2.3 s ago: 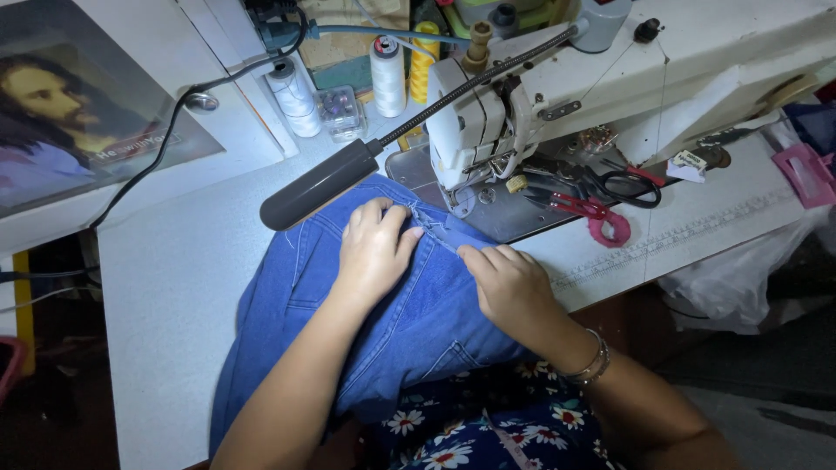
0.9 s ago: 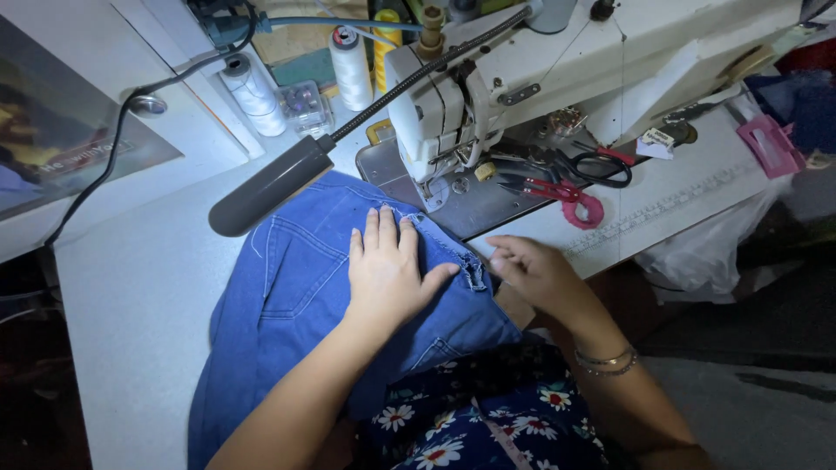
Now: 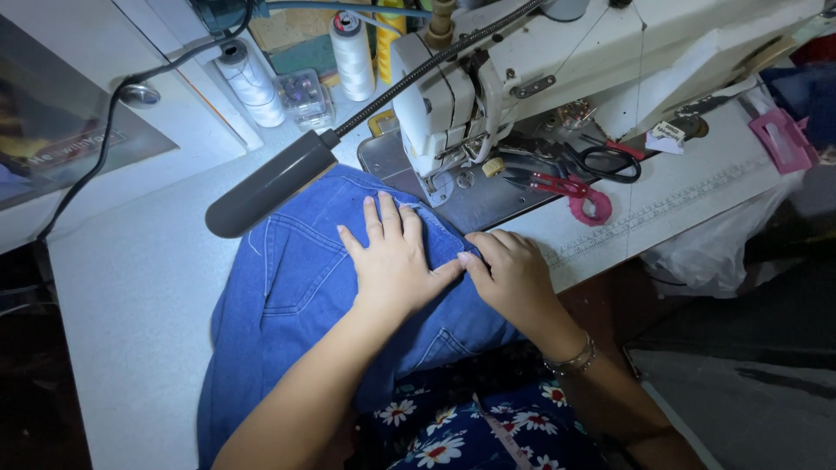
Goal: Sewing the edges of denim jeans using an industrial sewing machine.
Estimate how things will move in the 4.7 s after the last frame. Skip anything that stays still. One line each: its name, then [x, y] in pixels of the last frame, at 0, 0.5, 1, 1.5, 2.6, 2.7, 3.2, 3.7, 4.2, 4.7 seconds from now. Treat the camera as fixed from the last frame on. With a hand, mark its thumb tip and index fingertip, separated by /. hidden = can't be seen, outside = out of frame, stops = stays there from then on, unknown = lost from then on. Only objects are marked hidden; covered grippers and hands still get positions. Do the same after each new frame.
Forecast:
left hand: [463, 268]/[404, 211] [405, 221]/[407, 189] [410, 200]/[414, 196] [421, 199]/[417, 201] [441, 280]/[445, 279] [439, 279]/[442, 282] [440, 281]/[459, 263] [390, 206]/[396, 195] [397, 234]/[402, 179] [400, 258]/[400, 188]
right hand: [462, 256]/[469, 235] [476, 247]/[474, 229] [485, 240]/[474, 222] [462, 249]/[472, 221] [503, 249]/[492, 224] [505, 247]/[493, 224] [508, 247]/[498, 229] [458, 241]/[457, 210] [443, 194]/[444, 192] [439, 196]/[437, 193]

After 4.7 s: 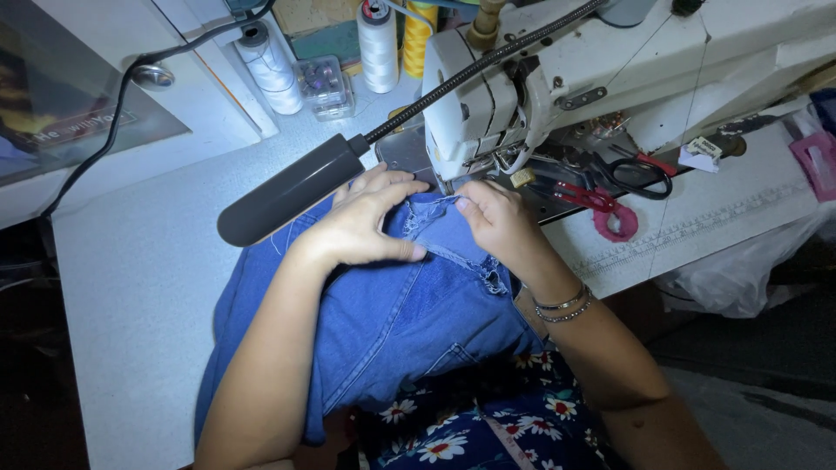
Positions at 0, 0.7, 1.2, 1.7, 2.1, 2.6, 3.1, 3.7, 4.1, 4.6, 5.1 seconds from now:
left hand: [417, 263]/[422, 189] [421, 209]/[425, 192] [419, 197]/[425, 194] [436, 212]/[436, 204] [433, 208]/[427, 214] [438, 206]/[425, 212] [399, 222]/[398, 194] [420, 238]/[416, 227] [427, 280]/[421, 231] [434, 269]/[430, 225] [432, 260]/[427, 219]
right hand: [460, 200]/[459, 196] [455, 202]/[454, 198] [453, 205]/[452, 198] [450, 206]/[446, 199] [451, 208]/[445, 207] [446, 209]/[446, 207] [445, 212]/[443, 207] [448, 210]/[446, 203] stops

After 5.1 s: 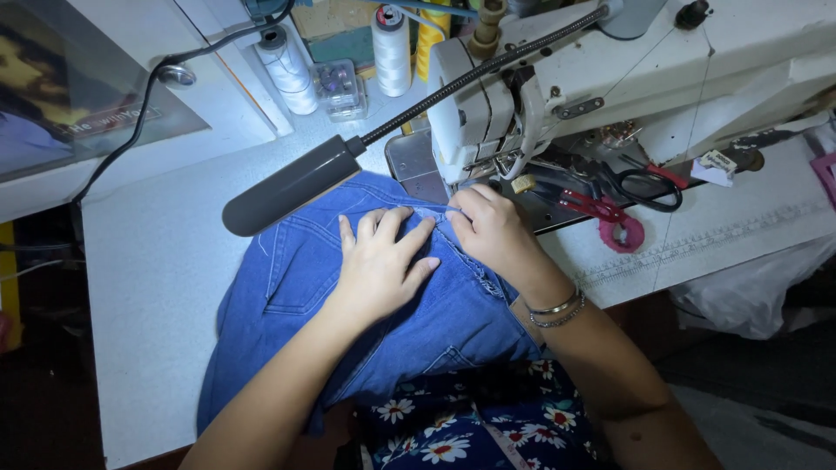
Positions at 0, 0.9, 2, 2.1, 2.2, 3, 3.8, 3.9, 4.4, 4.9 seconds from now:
left hand: [433, 263]/[431, 222] [400, 278]/[413, 261] [421, 256]/[438, 228] [420, 256]/[436, 222] [419, 255]/[433, 218] [411, 259]/[412, 240] [399, 247]/[408, 241] [389, 246]/[407, 242] [417, 234]/[414, 226] [418, 239]/[419, 228]
right hand: [452, 212]/[454, 208] [456, 212]/[458, 204] [463, 211]/[448, 197] [462, 207]/[448, 195] [462, 205]/[451, 195] [460, 214]/[440, 218] [468, 229]/[441, 235] [467, 229]/[442, 237] [458, 224]/[437, 230] [445, 220]/[437, 200]

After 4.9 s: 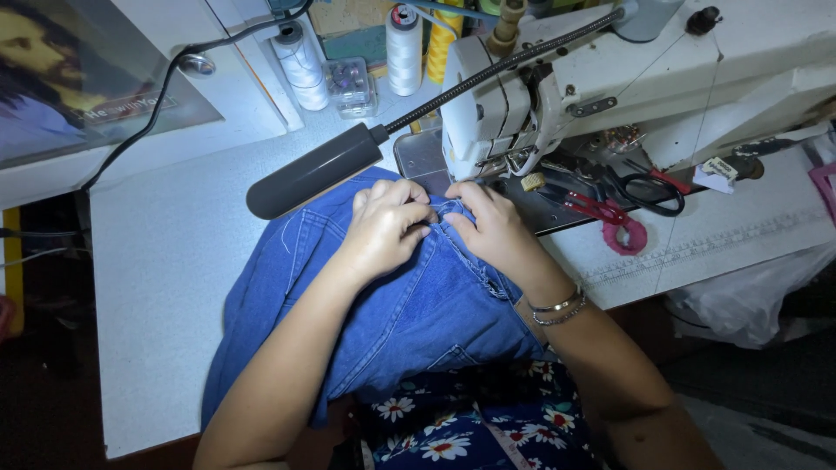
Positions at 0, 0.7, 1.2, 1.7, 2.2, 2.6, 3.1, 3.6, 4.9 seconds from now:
left hand: [426, 235]/[427, 224] [429, 230]/[430, 228] [440, 225]/[437, 213] [443, 226]/[451, 221] [441, 226]/[443, 215] [434, 228]/[431, 227] [437, 228]/[446, 217] [435, 226]/[444, 225] [429, 224]/[418, 205]
right hand: [453, 218]/[445, 197] [469, 199]/[458, 190] [472, 202]/[464, 189] [477, 206]/[477, 198] [467, 209]/[466, 204] [469, 202]/[469, 194] [473, 201]/[478, 195] [475, 202]/[476, 195] [455, 222]/[445, 225]

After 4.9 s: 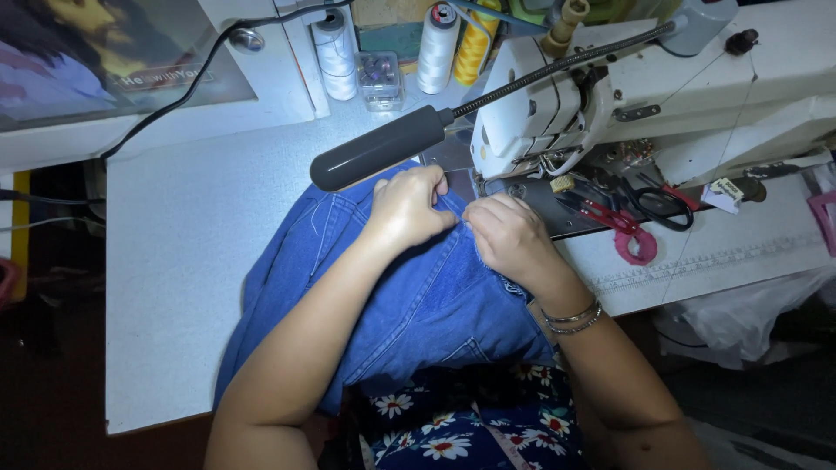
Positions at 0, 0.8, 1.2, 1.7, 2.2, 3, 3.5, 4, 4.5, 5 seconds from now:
left hand: [451, 219]/[441, 199] [407, 178]/[402, 169] [394, 171]/[380, 157] [416, 148]/[423, 135] [422, 211]/[420, 184] [427, 202]/[426, 169] [420, 186]/[425, 161] [419, 197]/[410, 155] [411, 186]/[405, 156] [442, 231]/[432, 175]
right hand: [477, 218]/[466, 220] [480, 238]/[460, 232] [481, 251]/[464, 239] [488, 263]/[466, 238] [485, 249]/[465, 235] [478, 234]/[474, 222] [466, 236]/[464, 220] [475, 242]/[455, 235] [478, 248]/[455, 243] [486, 254]/[459, 241]

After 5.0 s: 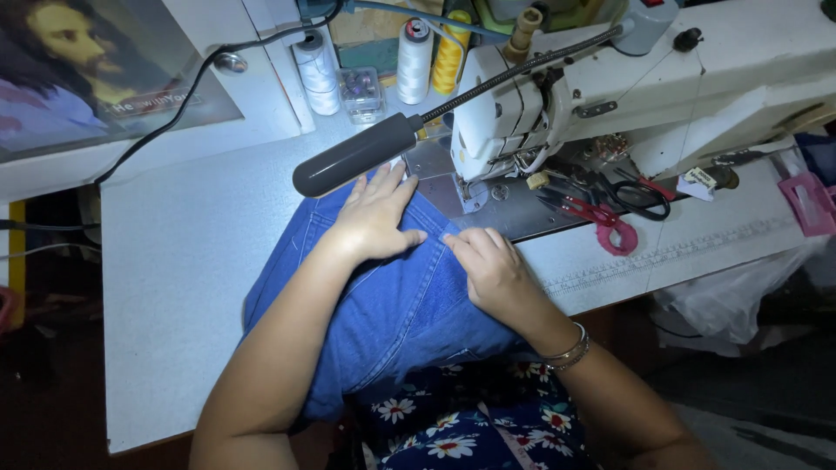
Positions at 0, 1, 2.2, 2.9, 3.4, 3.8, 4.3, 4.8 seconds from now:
left hand: [427, 233]/[414, 181] [423, 218]/[415, 175] [462, 264]/[452, 195] [479, 285]/[447, 192] [486, 279]/[448, 192] [483, 275]/[446, 191] [483, 273]/[444, 189] [437, 231]/[440, 190]
right hand: [470, 253]/[443, 241] [455, 250]/[441, 239] [502, 298]/[507, 273] [508, 292]/[513, 275] [506, 281]/[510, 271] [499, 288]/[502, 261] [495, 286]/[496, 260] [501, 294]/[497, 281]

